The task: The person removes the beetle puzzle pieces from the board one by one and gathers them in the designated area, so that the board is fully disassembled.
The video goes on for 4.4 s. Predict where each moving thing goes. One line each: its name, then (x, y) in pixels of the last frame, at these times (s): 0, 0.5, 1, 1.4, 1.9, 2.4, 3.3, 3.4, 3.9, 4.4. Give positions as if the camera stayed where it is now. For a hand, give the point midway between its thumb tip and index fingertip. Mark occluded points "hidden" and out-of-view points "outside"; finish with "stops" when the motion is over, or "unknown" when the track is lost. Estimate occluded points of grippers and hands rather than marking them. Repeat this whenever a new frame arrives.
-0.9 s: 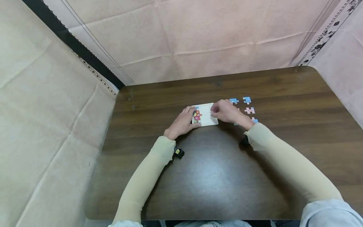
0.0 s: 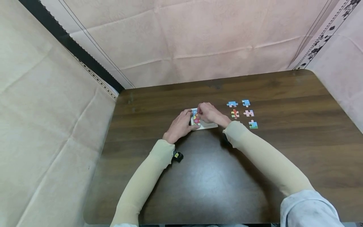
blue and orange corner puzzle piece: (195, 112) (195, 112) (196, 112) (205, 109) (219, 105) stops
right hand: (197, 115) (196, 111) (197, 112) (206, 109) (220, 106) (221, 106) (211, 109) (208, 111) (197, 119) (197, 119)

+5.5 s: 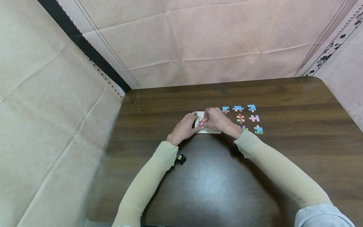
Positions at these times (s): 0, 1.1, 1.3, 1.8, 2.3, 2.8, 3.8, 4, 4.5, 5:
red and yellow edge puzzle piece: (202, 120) (221, 119) (225, 118) (228, 120) stops
right hand: (203, 122) (223, 120) (227, 120) (230, 121) (229, 121) (227, 120) (204, 127) (203, 126) stops

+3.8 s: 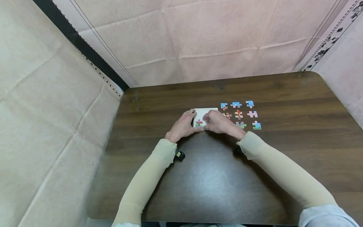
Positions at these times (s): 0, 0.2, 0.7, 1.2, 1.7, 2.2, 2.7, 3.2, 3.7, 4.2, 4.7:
green and pink corner puzzle piece: (199, 124) (199, 124) (199, 124) (198, 124) (198, 124) (201, 123) (209, 122) (218, 121) (223, 122) (226, 124) (227, 125)
right hand: (202, 124) (201, 124) (199, 125) (198, 124) (198, 125) (200, 124) (210, 121) (219, 121) (225, 122) (227, 124) (228, 126)

